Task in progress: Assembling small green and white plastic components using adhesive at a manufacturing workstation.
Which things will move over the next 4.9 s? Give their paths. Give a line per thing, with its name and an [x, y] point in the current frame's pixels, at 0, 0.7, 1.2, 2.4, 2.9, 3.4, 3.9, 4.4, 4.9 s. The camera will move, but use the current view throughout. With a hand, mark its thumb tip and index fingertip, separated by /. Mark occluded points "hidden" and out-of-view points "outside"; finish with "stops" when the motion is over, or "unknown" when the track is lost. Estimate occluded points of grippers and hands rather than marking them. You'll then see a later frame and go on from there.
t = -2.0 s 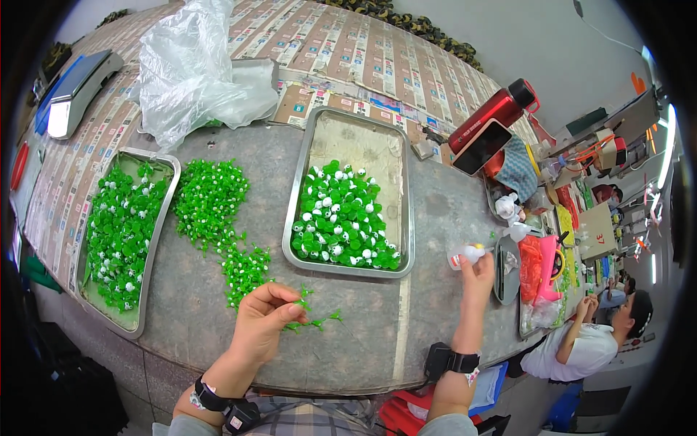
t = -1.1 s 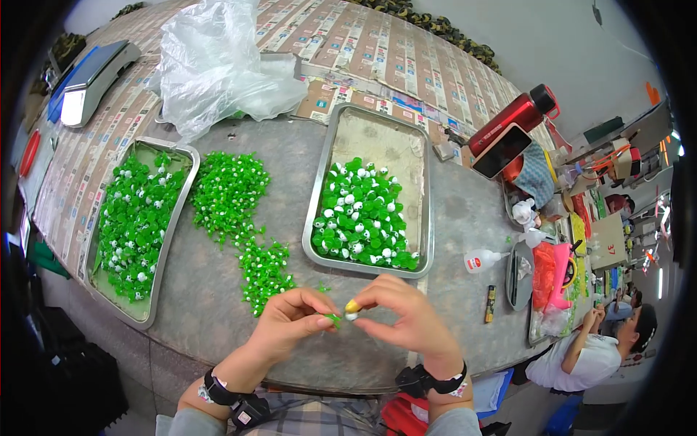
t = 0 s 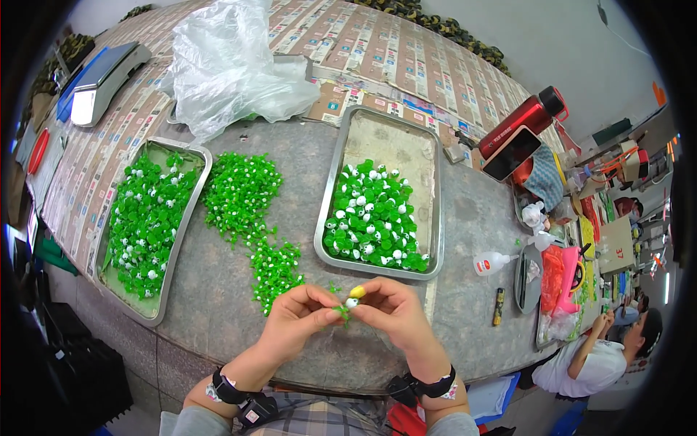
white plastic glue bottle: [491, 263] [491, 263] [491, 263] [491, 263] [486, 276] [415, 327] [407, 323] [422, 320] [411, 321]
small green plastic sprig: [342, 311] [343, 306] [329, 295] hidden hidden hidden hidden hidden hidden
left hand: [335, 315]/[334, 308] [337, 313]/[333, 307] [328, 303]/[321, 298] [325, 310]/[321, 299] [324, 313]/[323, 306] [325, 311]/[320, 308] [323, 309]/[323, 308] [323, 310]/[323, 311] [326, 312]/[319, 305]
right hand: [356, 308]/[354, 295] [358, 309]/[353, 295] [360, 304]/[351, 289] [518, 265]/[524, 264] [478, 289]/[480, 264] [393, 355]/[433, 308] [381, 342]/[419, 311] [407, 342]/[439, 306] [399, 334]/[427, 309]

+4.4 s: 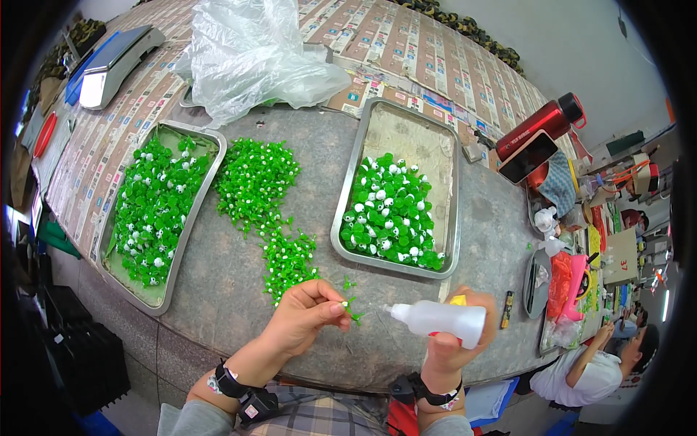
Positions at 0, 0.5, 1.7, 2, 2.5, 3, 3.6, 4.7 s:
white plastic glue bottle: [441, 320] [429, 321] [504, 267] stops
small green plastic sprig: [346, 304] [347, 303] [344, 300] [356, 321] [364, 327] [352, 306] [358, 310] hidden
white ball with green leaf: hidden hidden hidden [393, 302] [366, 310] [366, 308] [367, 309] hidden
left hand: [338, 306]/[338, 306] [341, 308]/[334, 300] [338, 303]/[333, 296] [348, 322]/[347, 314] [355, 330]/[356, 322] [345, 308]/[341, 301] [353, 315]/[347, 310] [363, 334]/[376, 313]
right hand: [427, 342]/[458, 307] [419, 334]/[445, 309] [451, 263]/[451, 252] [401, 310]/[400, 296] [374, 315]/[366, 298] [371, 317]/[373, 300] [377, 310]/[371, 298] [371, 330]/[369, 321]

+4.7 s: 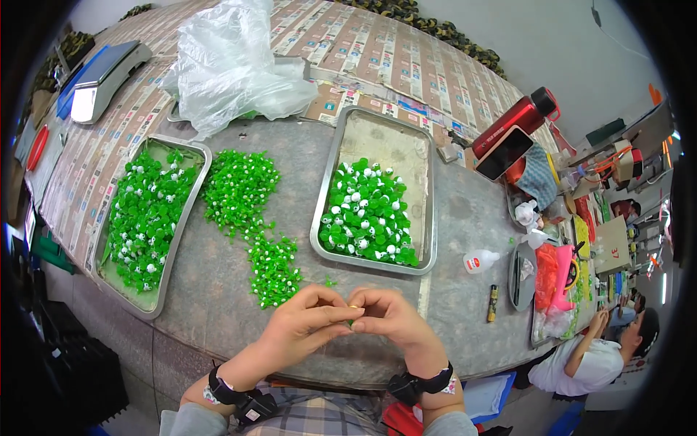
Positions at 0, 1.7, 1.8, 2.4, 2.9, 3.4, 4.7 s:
white plastic glue bottle: [480, 261] [401, 315] [399, 315] [413, 312] [402, 311] [485, 254] [476, 261]
small green plastic sprig: [351, 323] [326, 304] [326, 304] [326, 301] [325, 299] [319, 295] [327, 303]
left hand: [344, 329]/[355, 307] [318, 302]/[318, 301] [318, 302]/[318, 301] [319, 302]/[317, 300] [320, 301]/[315, 295] [313, 298]/[310, 291] [320, 301]/[317, 297]
right hand: [352, 324]/[350, 316] [383, 339]/[423, 299] [383, 339]/[422, 298] [397, 335]/[431, 300] [391, 331]/[423, 299] [479, 259]/[489, 244] [349, 306]/[345, 292]

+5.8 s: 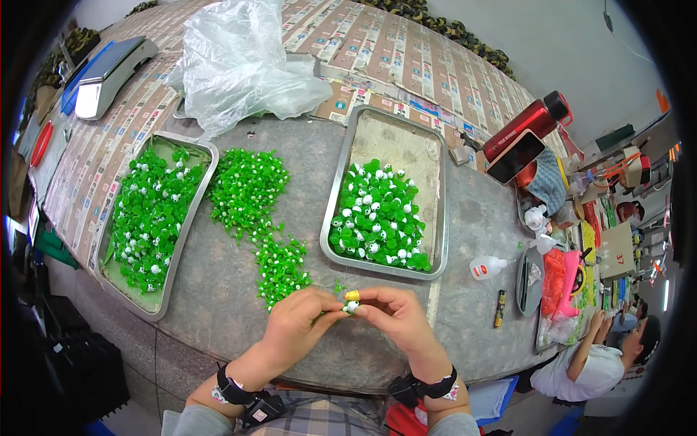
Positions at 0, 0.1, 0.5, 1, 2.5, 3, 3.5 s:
white plastic glue bottle: [487, 267] [487, 267] [487, 267] [487, 267] [421, 321] [410, 319] [415, 312]
small green plastic sprig: [345, 308] [345, 308] [180, 247] hidden hidden hidden hidden
white ball with green leaf: [353, 306] [353, 306] [178, 240] hidden hidden hidden hidden
small green plastic sprig: [339, 288] [339, 288] [336, 287] hidden [334, 304] stops
left hand: [342, 313]/[335, 308] [341, 314]/[334, 308] [188, 257]/[192, 248] [340, 315]/[352, 302] [326, 303]/[329, 298] [325, 305]/[325, 302] [324, 304]/[326, 306]
right hand: [359, 310]/[351, 295] [358, 309]/[350, 295] [352, 292]/[352, 280] [357, 311]/[361, 304] [404, 347]/[440, 302] [391, 335]/[423, 309] [405, 333]/[434, 297]

